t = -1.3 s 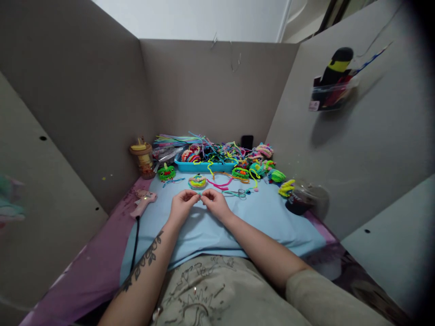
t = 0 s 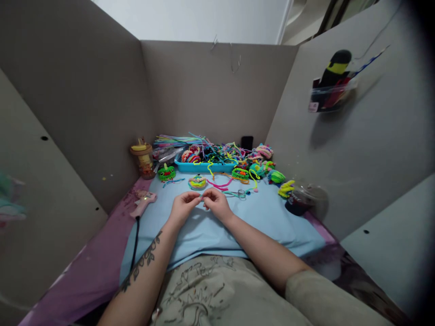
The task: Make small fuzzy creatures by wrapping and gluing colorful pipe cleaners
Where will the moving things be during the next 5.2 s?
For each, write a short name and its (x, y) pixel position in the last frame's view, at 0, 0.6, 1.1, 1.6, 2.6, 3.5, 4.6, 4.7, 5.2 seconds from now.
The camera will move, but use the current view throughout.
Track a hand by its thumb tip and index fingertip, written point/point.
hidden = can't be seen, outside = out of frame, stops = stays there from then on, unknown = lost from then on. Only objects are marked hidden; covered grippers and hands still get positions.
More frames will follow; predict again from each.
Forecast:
pink pipe cleaner coil with teal rim: (202, 197) (202, 197) (201, 197) (202, 197) (203, 197) (202, 197) (210, 218) (208, 210) (201, 198)
left hand: (203, 199)/(200, 196) (203, 198)/(200, 196) (200, 199)/(199, 197) (201, 200)/(201, 198) (201, 201)/(202, 199) (203, 198)/(201, 202) (194, 224)/(203, 219) (196, 214)/(200, 209) (200, 198)/(199, 203)

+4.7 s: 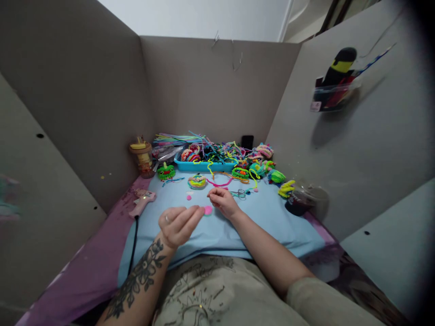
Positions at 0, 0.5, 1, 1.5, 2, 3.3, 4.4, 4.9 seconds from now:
pink hot glue gun: (143, 200) (143, 200) (143, 200) (143, 200) (143, 200) (145, 198) (186, 193) (187, 193)
pink pipe cleaner coil with teal rim: (208, 210) (200, 198) (201, 199) (201, 200) (200, 199) (206, 191) stops
left hand: (196, 214)/(200, 209) (199, 198)/(199, 203) (199, 200)/(199, 204) (198, 200)/(198, 204) (198, 200)/(198, 204) (147, 204)/(139, 201) (181, 198)/(179, 195) (181, 198)/(180, 196)

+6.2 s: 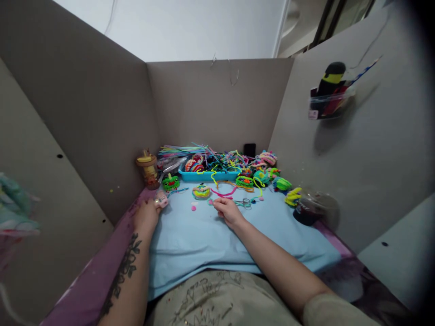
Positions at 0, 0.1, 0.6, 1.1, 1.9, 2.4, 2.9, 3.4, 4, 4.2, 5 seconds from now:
pink hot glue gun: (160, 202) (155, 204) (150, 208) stops
pink pipe cleaner coil with teal rim: (211, 202) (210, 202) (207, 192) (207, 194) (201, 198) (201, 198) (201, 197) (201, 197) (201, 197) (201, 197) hidden
left hand: (161, 206)/(155, 204) (154, 207)/(149, 205) (187, 195)/(192, 180) (183, 196)/(186, 183) (197, 197)/(197, 186) (199, 196)/(197, 186) (199, 195)/(197, 185) (199, 195)/(198, 186) (193, 195)/(192, 183) (199, 198)/(194, 186) (198, 198)/(194, 188)
right hand: (212, 203)/(214, 205) (211, 204)/(213, 206) (207, 190)/(208, 193) (207, 194)/(208, 196) (205, 197)/(205, 202) (205, 197)/(206, 202) (205, 197)/(204, 196) (203, 197)/(203, 197) (213, 193)/(209, 191) (214, 195)/(211, 189) (210, 199)/(207, 192)

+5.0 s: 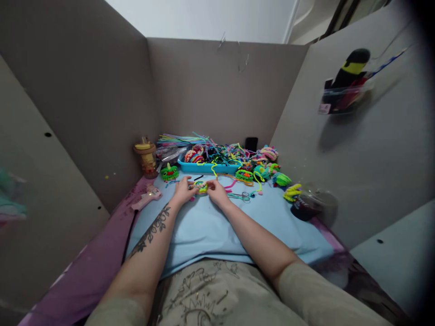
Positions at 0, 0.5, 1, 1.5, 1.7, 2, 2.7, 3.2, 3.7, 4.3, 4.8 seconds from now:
small pink pipe cleaner coil: (193, 199) (193, 199) (193, 199) (193, 199) (193, 199) (193, 199) (193, 199) (193, 197) hidden hidden (204, 187)
teal pipe cleaner: (237, 197) (237, 197) (237, 197) (237, 197) (237, 197) (237, 197) (237, 197) (237, 197) (239, 196) (255, 179) (231, 185)
left hand: (197, 189)/(192, 179) (193, 185)/(190, 175) (196, 190)/(195, 189) (196, 189)/(195, 190) (195, 188)/(194, 188) (193, 189)/(190, 179) (181, 182)/(182, 184) (187, 185)/(188, 187) (199, 190)/(199, 190) (181, 179)/(180, 179) (204, 188)/(204, 190)
right hand: (209, 190)/(206, 184) (209, 190)/(206, 184) (208, 190)/(206, 183) (207, 191)/(205, 184) (207, 191)/(205, 183) (208, 189)/(208, 183) (195, 196)/(194, 195) (195, 200)/(194, 198) (210, 186)/(209, 184) (258, 171)/(259, 175) (226, 184)/(226, 183)

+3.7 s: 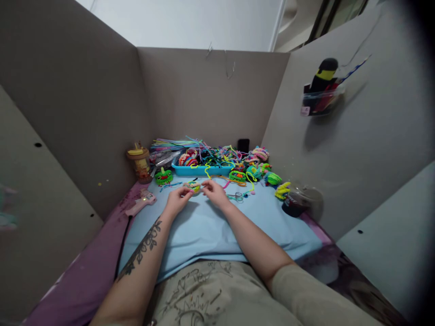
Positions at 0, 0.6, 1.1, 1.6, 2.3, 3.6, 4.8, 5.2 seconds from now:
small pink pipe cleaner coil: hidden hidden (197, 190) (197, 194) (197, 193) (201, 198) stops
teal pipe cleaner: (230, 197) (246, 180) (222, 187) (210, 213) (217, 214) (220, 212) (209, 199) (227, 202)
left hand: (193, 193)/(193, 193) (174, 183)/(174, 184) (197, 191)/(198, 193) (198, 195)/(197, 196) (197, 193)/(196, 193) (201, 200)/(201, 198) (200, 195)/(199, 193) (202, 198)/(199, 195)
right hand: (204, 189)/(203, 186) (248, 172)/(250, 175) (218, 186)/(219, 185) (211, 211)/(205, 209) (205, 193)/(208, 195) (210, 194)/(212, 194) (203, 197)/(201, 197) (203, 196)/(202, 198)

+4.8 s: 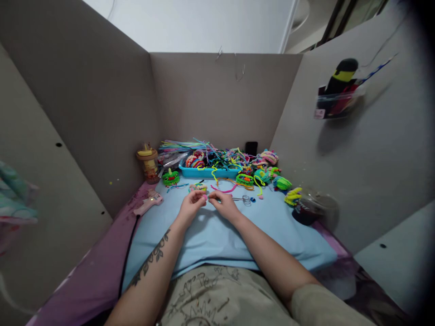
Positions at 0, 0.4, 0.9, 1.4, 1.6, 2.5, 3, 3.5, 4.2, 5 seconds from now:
teal pipe cleaner: (216, 201) (235, 206) (238, 204) (240, 204) (239, 203) (240, 203) (238, 198) stops
left hand: (207, 197)/(206, 195) (209, 200)/(206, 197) (209, 201)/(206, 196) (206, 201)/(209, 200) (207, 202)/(211, 201) (207, 202)/(209, 200) (207, 202)/(207, 203) (206, 199)/(207, 202) (207, 199)/(207, 200) (209, 202)/(209, 204)

